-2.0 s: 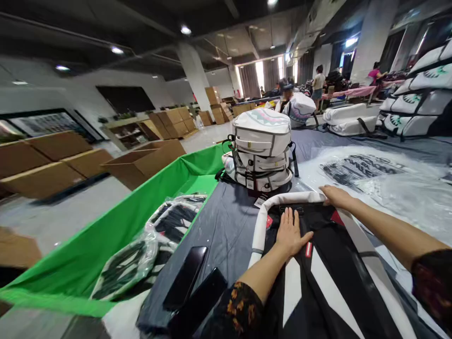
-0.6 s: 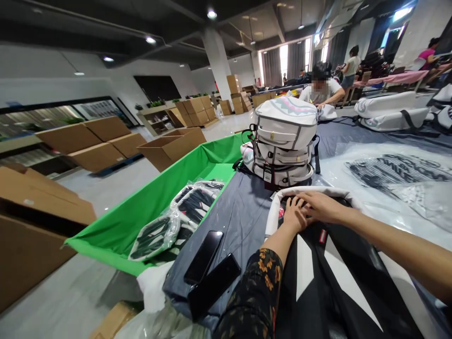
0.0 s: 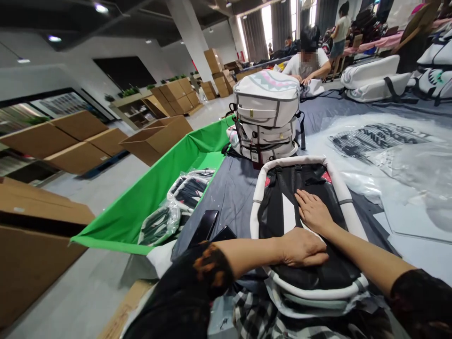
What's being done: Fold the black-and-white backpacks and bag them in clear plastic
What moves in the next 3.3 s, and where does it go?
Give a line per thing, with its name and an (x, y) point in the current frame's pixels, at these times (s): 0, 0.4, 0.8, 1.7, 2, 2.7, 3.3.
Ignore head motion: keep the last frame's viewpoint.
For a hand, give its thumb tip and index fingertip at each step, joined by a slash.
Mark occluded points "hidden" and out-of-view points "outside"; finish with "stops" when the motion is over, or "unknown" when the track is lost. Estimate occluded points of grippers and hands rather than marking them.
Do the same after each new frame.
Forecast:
left hand: (327, 264)/(314, 260) (318, 257)/(319, 251) (315, 245)/(318, 241) (268, 220)/(266, 208) (275, 209)/(274, 211) (292, 233)/(292, 239) (298, 217)/(296, 200)
right hand: (300, 206)/(295, 196) (315, 300)/(314, 299) (312, 285)/(313, 287) (292, 190)/(295, 195) (297, 191)/(298, 191) (291, 189)/(299, 196) (307, 225)/(301, 214)

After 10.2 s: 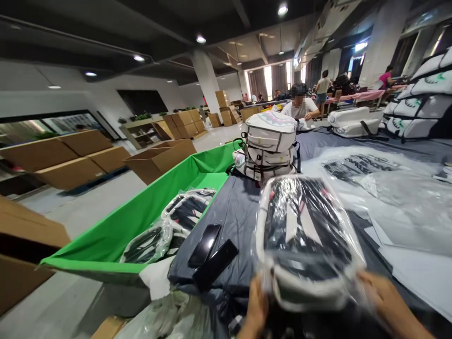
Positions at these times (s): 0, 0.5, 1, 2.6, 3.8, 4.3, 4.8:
black-and-white backpack: (302, 234) (303, 221) (303, 221) (303, 221) hidden (314, 224) (314, 224)
clear plastic bag: (304, 240) (306, 241) (306, 241) (306, 241) (330, 233) (316, 243) (320, 247)
left hand: (267, 257)/(266, 258) (299, 306)/(301, 304) (377, 333)/(373, 330) outside unknown
right hand: (346, 259)/(349, 262) (375, 294)/(376, 284) (387, 326)/(381, 326) outside/(425, 334) (449, 310)/outside (432, 320)/(431, 316) outside

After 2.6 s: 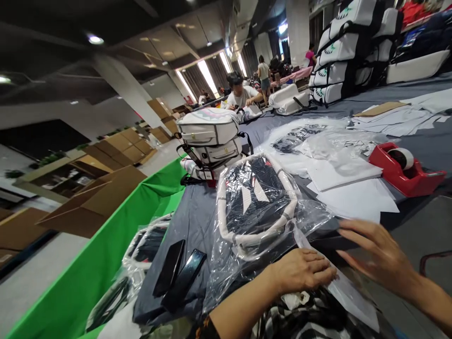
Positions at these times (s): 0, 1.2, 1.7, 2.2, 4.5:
clear plastic bag: (257, 217) (264, 202) (271, 215) (273, 217) (269, 215)
right hand: (341, 255)/(335, 242) (333, 219)/(328, 218) (344, 231)/(347, 229) (352, 241)/(364, 241) (345, 219)/(346, 225)

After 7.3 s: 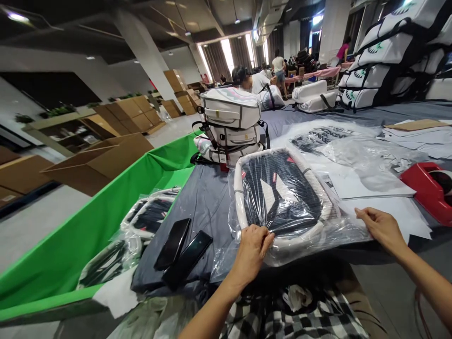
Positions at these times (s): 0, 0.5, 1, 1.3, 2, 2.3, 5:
black-and-white backpack: (278, 200) (271, 201) (265, 202) (267, 202) (281, 196) (281, 196) (290, 196)
clear plastic bag: (282, 207) (275, 209) (268, 209) (269, 209) (281, 203) (281, 204) (292, 201)
left hand: (271, 234)/(268, 244) (275, 233)/(267, 246) (279, 237)/(265, 246) (278, 236)/(266, 244) (272, 233)/(269, 244) (272, 233)/(269, 243) (250, 240)/(247, 243)

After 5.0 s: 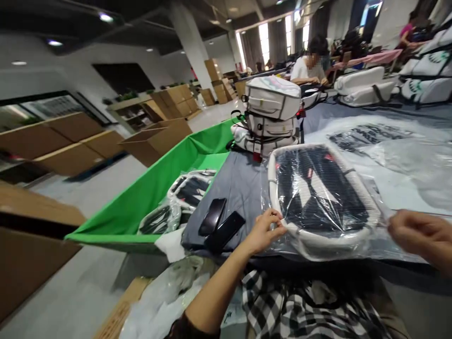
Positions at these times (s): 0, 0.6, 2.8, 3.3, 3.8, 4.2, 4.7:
black-and-white backpack: (321, 196) (324, 194) (205, 165) stops
clear plastic bag: (323, 202) (325, 199) (205, 165) stops
white backpack with pink shark-mouth print: (273, 97) (273, 97) hidden hidden (332, 195) (312, 194) (313, 191)
left hand: (285, 229)/(282, 231) (287, 230)/(283, 231) (275, 199)/(268, 188) (278, 199)/(269, 186) (249, 195)/(250, 187) (321, 266)/(316, 260) (330, 271)/(304, 267)
right hand: (389, 227)/(397, 241) (302, 214)/(312, 209) unknown

